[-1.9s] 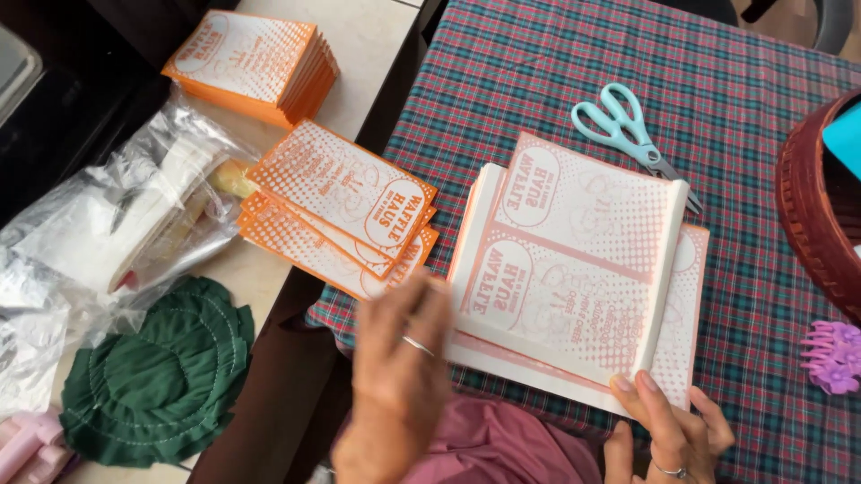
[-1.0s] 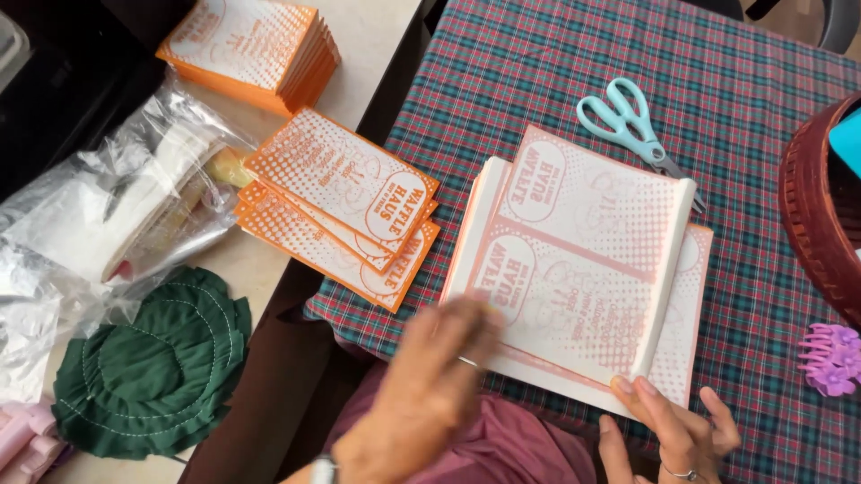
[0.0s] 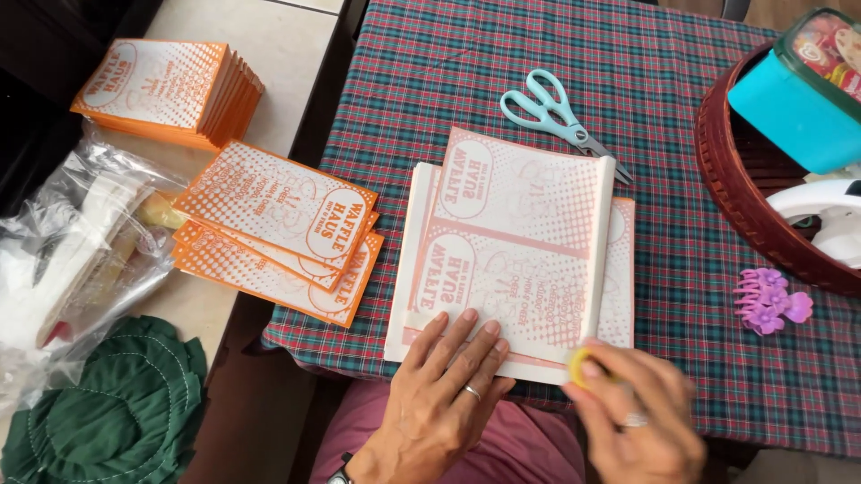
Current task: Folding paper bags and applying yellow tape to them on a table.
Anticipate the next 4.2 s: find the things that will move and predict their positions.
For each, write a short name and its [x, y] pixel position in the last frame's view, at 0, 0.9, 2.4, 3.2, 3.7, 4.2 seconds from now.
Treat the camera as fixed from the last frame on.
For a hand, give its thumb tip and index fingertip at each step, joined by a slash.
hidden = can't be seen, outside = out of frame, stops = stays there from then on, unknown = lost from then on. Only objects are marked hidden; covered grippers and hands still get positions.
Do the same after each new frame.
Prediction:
orange and white Waffle Haus paper bag sheet: [513, 242] [495, 255] [444, 365] [481, 424] [478, 424] [477, 437]
small yellow tape roll: [587, 367] [642, 350] [600, 239] stops
left hand: [514, 376]/[506, 347] [538, 415]/[561, 386] [500, 471]/[514, 455] [510, 385]/[503, 366] [487, 388]/[465, 382] [487, 395]/[474, 379]
right hand: [569, 376]/[579, 366] [614, 352]/[636, 337] [552, 367]/[551, 335] [540, 404]/[527, 383] [545, 439]/[542, 421] [558, 450]/[559, 440]

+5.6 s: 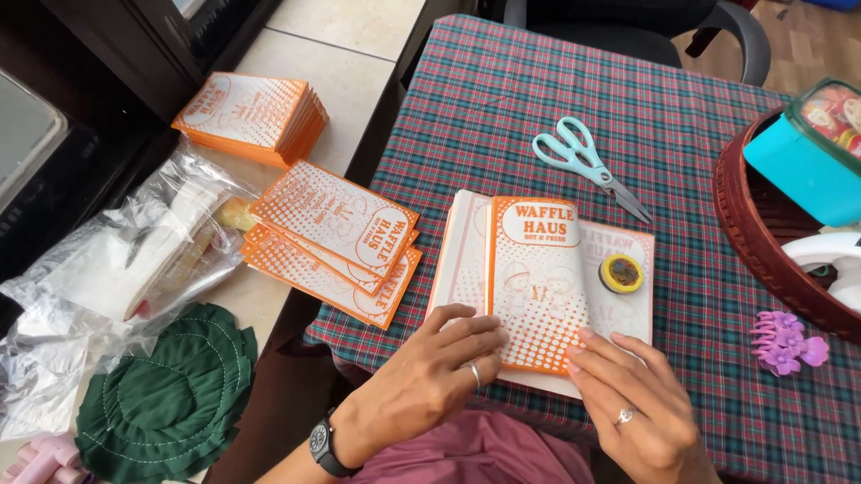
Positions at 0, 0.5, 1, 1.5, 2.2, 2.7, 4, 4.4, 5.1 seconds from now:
orange and white Waffle Haus paper bag sheet: [537, 285] [533, 288] [533, 288] [535, 290] [533, 289] [533, 288] [536, 291] [536, 291] [539, 303]
small yellow tape roll: [620, 273] [620, 273] [620, 273] [620, 273] [556, 355] [574, 356] [576, 308] [588, 211] [704, 366]
left hand: [491, 367]/[497, 364] [494, 367]/[496, 358] [494, 350]/[494, 356] [501, 352]/[509, 336] [495, 356]/[505, 337] [496, 360]/[509, 338] [490, 363]/[530, 327] [502, 358]/[526, 329] [518, 389]/[515, 365]
right hand: [576, 374]/[565, 369] [568, 378]/[559, 368] [567, 378]/[558, 367] [570, 383]/[563, 371] [544, 380]/[541, 363] [564, 373]/[567, 351] [563, 336]/[567, 304] [570, 222]/[574, 198] [692, 363]/[705, 350]

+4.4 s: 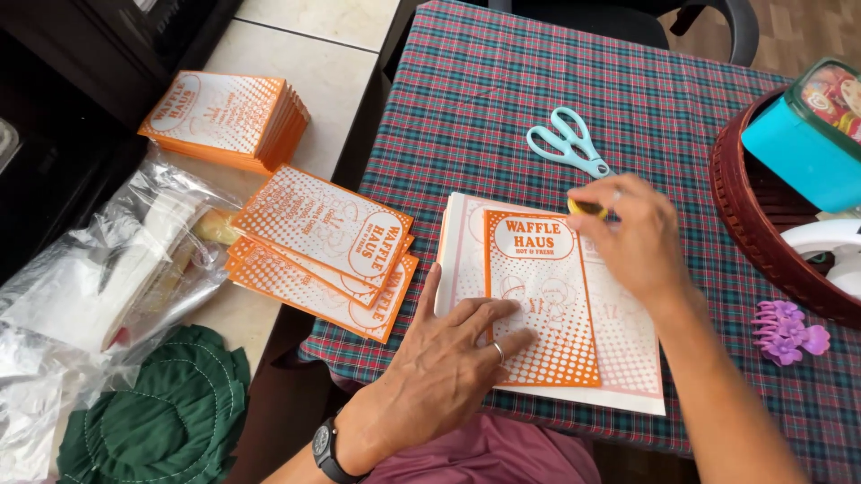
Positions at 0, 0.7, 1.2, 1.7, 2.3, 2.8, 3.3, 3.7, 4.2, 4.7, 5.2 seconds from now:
orange and white Waffle Haus paper bag sheet: [540, 296] [542, 307] [388, 264] [333, 239] stops
small yellow tape roll: [587, 207] [709, 360] [710, 348] stops
left hand: [506, 368]/[530, 337] [525, 401]/[521, 376] [302, 308]/[290, 303] [269, 243]/[225, 218] [480, 394]/[464, 362] [483, 383]/[462, 364] [514, 390]/[483, 364] [537, 379]/[530, 382] [545, 384]/[529, 375] [547, 381]/[517, 383] [547, 383]/[518, 381]
right hand: [568, 219]/[571, 194] [695, 356]/[708, 344] [691, 346]/[710, 336] [691, 351]/[713, 337] [608, 413]/[614, 393] [605, 399]/[609, 392] [607, 394]/[608, 392] [613, 388]/[613, 390] [612, 388]/[612, 388] [612, 391]/[612, 391] [606, 397]/[611, 391]

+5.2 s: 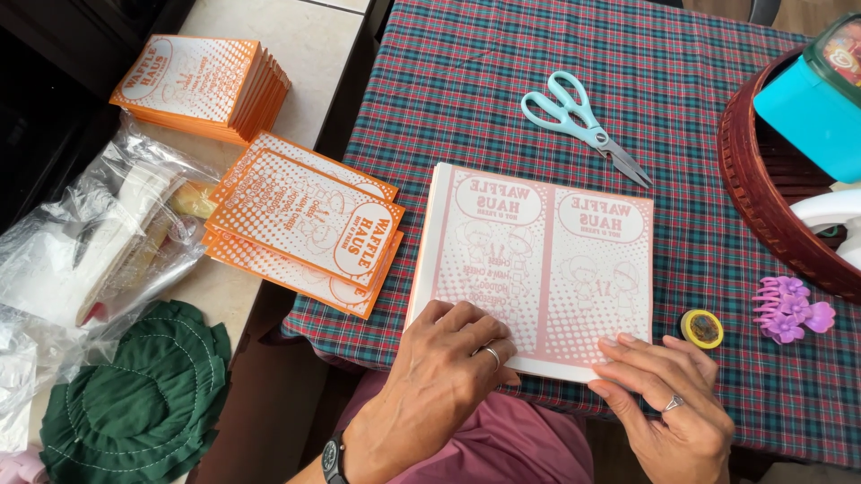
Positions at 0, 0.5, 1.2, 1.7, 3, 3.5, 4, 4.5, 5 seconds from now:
left hand: [529, 362]/[499, 359] [526, 363]/[498, 360] [524, 345]/[496, 359] [526, 358]/[497, 364] [519, 347]/[503, 354] [436, 354]/[423, 342] [436, 336]/[426, 331] [440, 328]/[417, 342] [438, 329]/[415, 344]
right hand: [592, 375]/[598, 370] [598, 367]/[599, 368] [591, 378]/[596, 370] [592, 367]/[594, 367] [539, 361]/[541, 362] [535, 359]/[535, 359] [544, 363]/[547, 354] stops

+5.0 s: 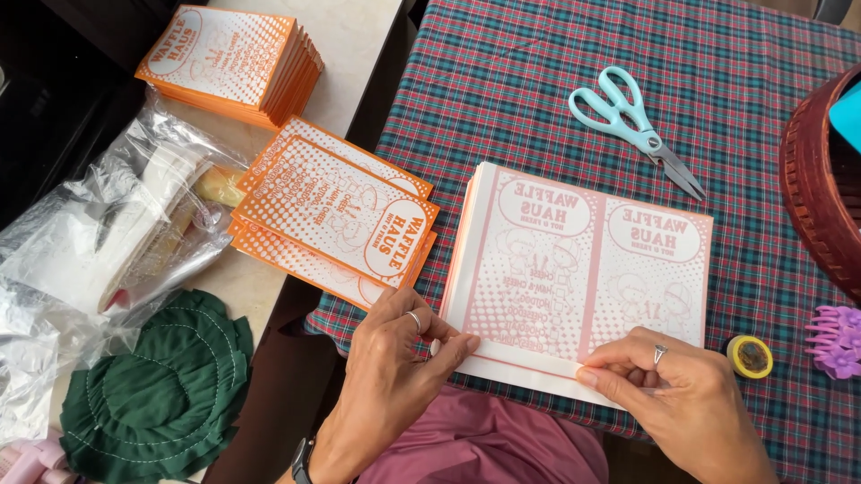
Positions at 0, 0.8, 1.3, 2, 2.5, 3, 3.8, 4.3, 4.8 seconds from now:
small yellow tape roll: [749, 356] [749, 356] [749, 356] [749, 356] [749, 356] [794, 377] [691, 407] [662, 403] [551, 377]
left hand: [472, 340]/[446, 353] [493, 403]/[497, 363] [503, 399]/[573, 372] [518, 395]/[597, 376] [512, 395]/[595, 374] [517, 397]/[595, 375] [512, 397]/[592, 375] [501, 406]/[539, 368] [531, 400]/[531, 352]
right hand: [584, 378]/[586, 372] [581, 376]/[592, 374] [626, 386]/[638, 388] [659, 394]/[665, 392] [682, 402]/[689, 374] [764, 373]/[800, 367] [663, 420]/[681, 405] [635, 416]/[651, 397] [524, 395]/[548, 351]

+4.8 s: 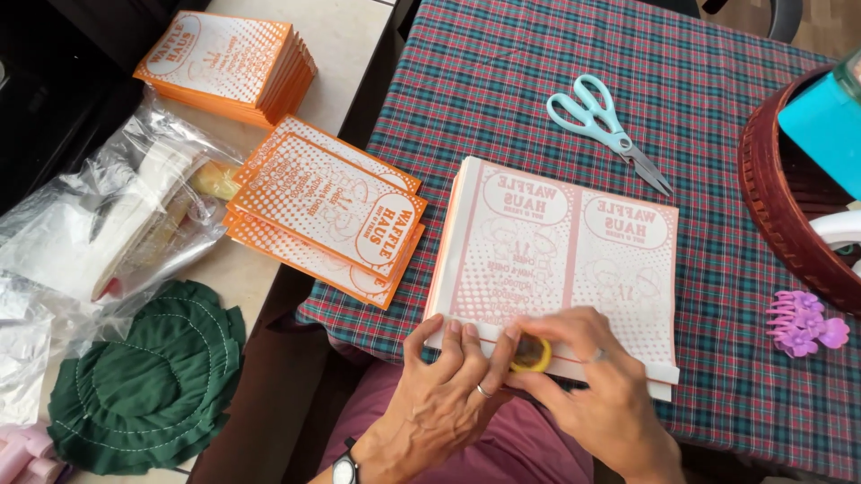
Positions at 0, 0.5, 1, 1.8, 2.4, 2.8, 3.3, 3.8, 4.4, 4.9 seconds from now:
small yellow tape roll: [529, 352] [497, 339] [457, 319] [399, 289] [406, 280] stops
orange and white Waffle Haus paper bag sheet: [569, 272] [569, 272] [569, 272] [569, 272] [569, 272] [561, 273] [557, 296] [551, 249] [546, 245] [543, 245]
left hand: [512, 381]/[510, 333] [524, 399]/[518, 344] [506, 379]/[510, 344] [404, 303]/[408, 276] [449, 343]/[444, 333] [450, 327]/[431, 344] [440, 331]/[482, 309] [548, 359]/[546, 343] [566, 364]/[556, 386] [593, 346]/[584, 353]
right hand: [505, 373]/[525, 328] [500, 351]/[514, 301] [547, 371]/[545, 360] [540, 368]/[546, 358] [539, 372]/[542, 358] [534, 363]/[545, 354] [561, 373]/[546, 366] [627, 343]/[625, 329] [624, 374]/[626, 364] [626, 374]/[628, 349]

